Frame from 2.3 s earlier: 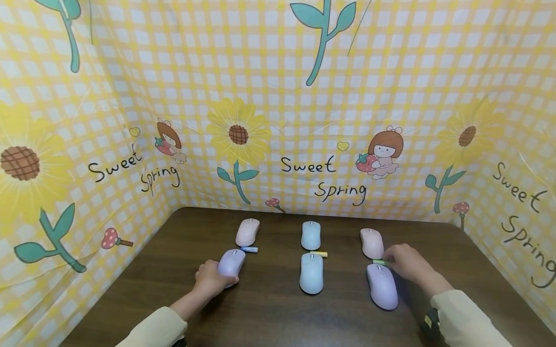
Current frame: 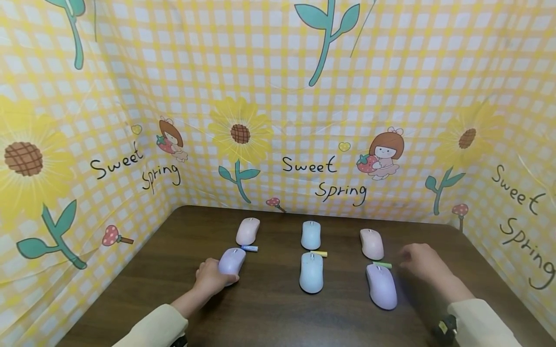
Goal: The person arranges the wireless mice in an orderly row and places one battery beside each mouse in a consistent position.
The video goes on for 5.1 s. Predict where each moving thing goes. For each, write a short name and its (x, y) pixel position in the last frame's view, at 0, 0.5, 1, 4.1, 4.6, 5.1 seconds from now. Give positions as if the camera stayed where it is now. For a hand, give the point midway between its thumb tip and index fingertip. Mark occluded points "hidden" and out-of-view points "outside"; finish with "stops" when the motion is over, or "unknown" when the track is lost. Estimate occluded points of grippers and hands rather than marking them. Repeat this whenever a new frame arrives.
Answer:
metallic green battery: hidden hidden (475, 315) hidden (461, 306) (451, 293)
right hand: (390, 260) (407, 258) (426, 265) unknown

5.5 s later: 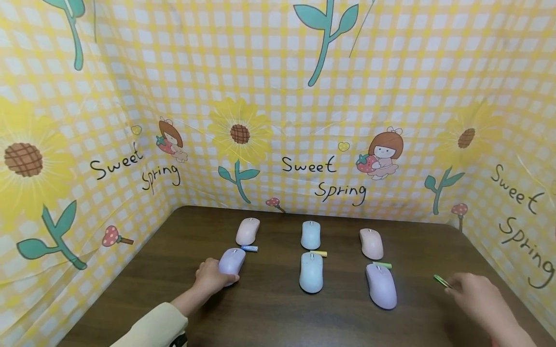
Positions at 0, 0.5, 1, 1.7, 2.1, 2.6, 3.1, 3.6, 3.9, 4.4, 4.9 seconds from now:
metallic green battery: (442, 281) (414, 271) (377, 267) (333, 272) (319, 274) (298, 274) (274, 278) (253, 285) (243, 288) (232, 296) (230, 298)
right hand: (433, 287) (406, 277) (369, 274) (328, 276) (315, 278) (295, 278) (272, 282) (251, 287) (242, 291) (234, 299) (233, 299)

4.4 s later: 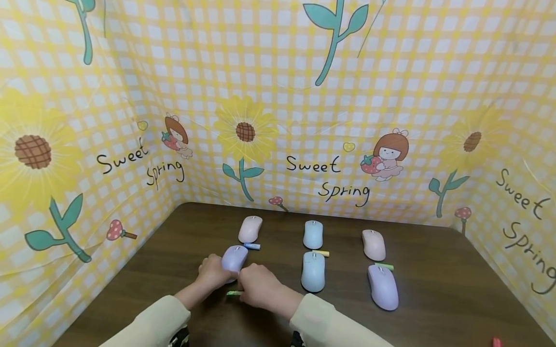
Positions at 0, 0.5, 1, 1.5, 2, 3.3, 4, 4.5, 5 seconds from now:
right hand: (236, 296) (235, 296) (233, 297) (232, 296) (232, 297) (242, 291) (275, 281) (299, 277) (322, 282)

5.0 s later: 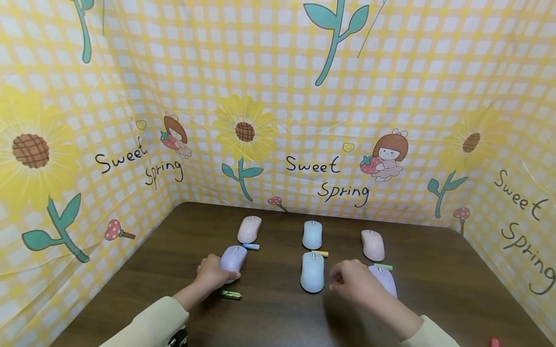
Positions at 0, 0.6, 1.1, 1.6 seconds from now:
right hand: (321, 282) (343, 285) (362, 290) (376, 294)

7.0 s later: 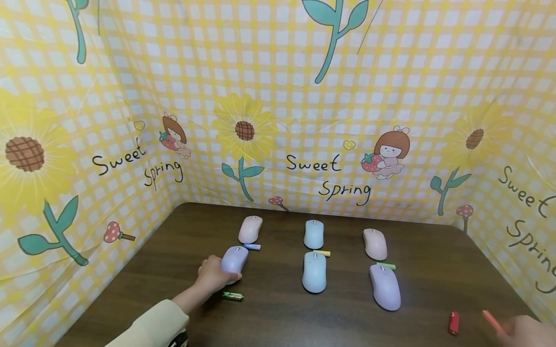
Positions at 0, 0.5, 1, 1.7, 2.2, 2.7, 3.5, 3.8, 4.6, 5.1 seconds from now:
orange battery: hidden hidden (425, 284) (382, 280) (355, 285) (336, 291) (316, 299) stops

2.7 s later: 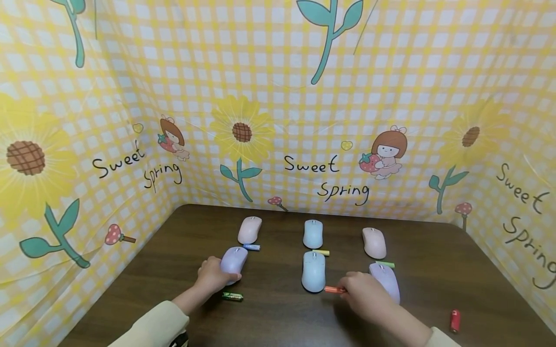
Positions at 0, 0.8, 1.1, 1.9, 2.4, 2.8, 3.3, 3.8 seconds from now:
orange battery: (334, 290) (315, 299) stops
right hand: (331, 292) (313, 300) (312, 302) (313, 302) (314, 302) (315, 303) (331, 293) (356, 293)

